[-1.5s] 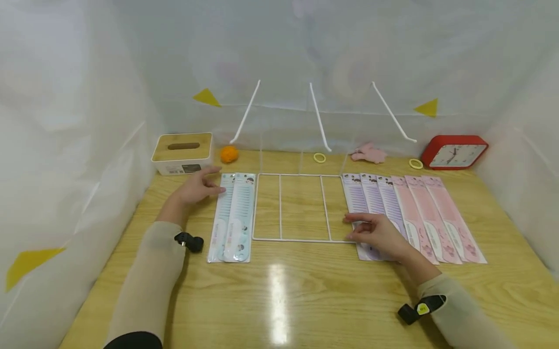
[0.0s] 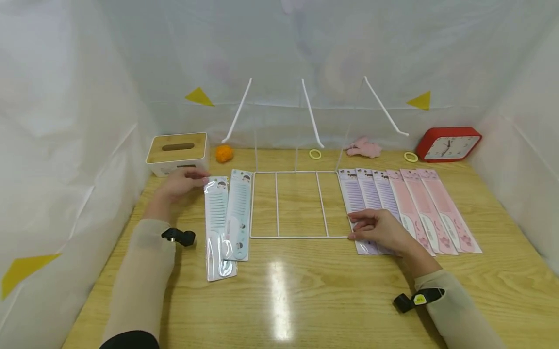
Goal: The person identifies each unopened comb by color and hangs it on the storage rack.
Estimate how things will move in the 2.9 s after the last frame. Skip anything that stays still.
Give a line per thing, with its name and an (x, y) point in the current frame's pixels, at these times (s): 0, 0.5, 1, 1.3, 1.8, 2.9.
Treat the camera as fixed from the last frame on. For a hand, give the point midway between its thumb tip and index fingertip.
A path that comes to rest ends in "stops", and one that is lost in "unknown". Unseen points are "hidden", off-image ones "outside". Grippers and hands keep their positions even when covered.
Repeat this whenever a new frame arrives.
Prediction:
packaged light blue comb: (217, 227) (202, 231) (210, 219) (224, 207) (230, 204) (260, 145)
left hand: (212, 178) (188, 173) (183, 177) (186, 146) (204, 140) (238, 96)

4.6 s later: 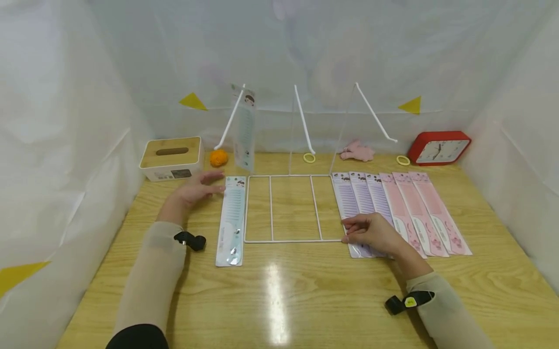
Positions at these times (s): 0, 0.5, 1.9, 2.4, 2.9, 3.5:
packaged light blue comb: (232, 220) (232, 223) (205, 216) (218, 202) (223, 202) (241, 158)
left hand: (228, 182) (231, 180) (174, 167) (196, 151) (204, 145) (226, 109)

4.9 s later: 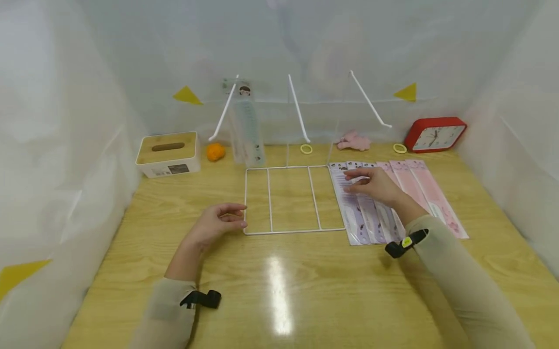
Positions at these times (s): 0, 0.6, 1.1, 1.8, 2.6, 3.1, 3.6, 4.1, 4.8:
packaged purple comb: (348, 204) (350, 204) (349, 202) (349, 200) (360, 204) (335, 196) (313, 188) (300, 173) (289, 122)
left hand: (248, 216) (253, 225) stops
right hand: (347, 182) (341, 164) (342, 163) (345, 150) (384, 158) (361, 166) (328, 144) (311, 125) (299, 82)

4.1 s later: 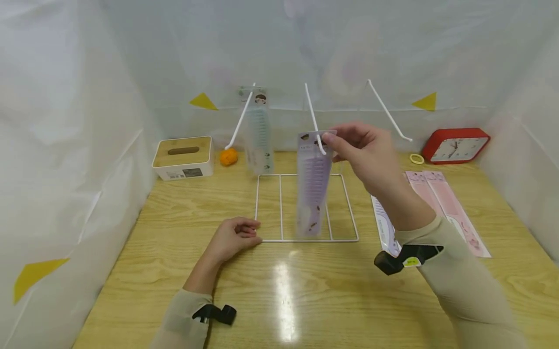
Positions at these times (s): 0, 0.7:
packaged purple comb: (313, 185) (303, 132)
right hand: (326, 137) (314, 92)

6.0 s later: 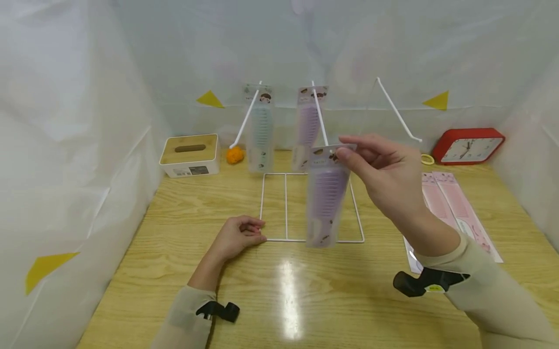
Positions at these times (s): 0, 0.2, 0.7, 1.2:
packaged purple comb: (327, 197) (328, 196) (325, 187) (313, 146)
right hand: (342, 149) (341, 151) (331, 135) (321, 102)

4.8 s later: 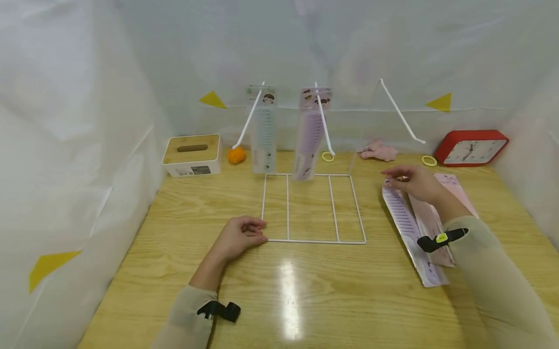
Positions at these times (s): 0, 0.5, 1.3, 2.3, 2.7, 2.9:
packaged purple comb: (409, 232) (404, 242) (367, 221) (334, 203) (325, 168) (319, 153)
right hand: (388, 179) (395, 180) (395, 190) (336, 145) (327, 117) (325, 106)

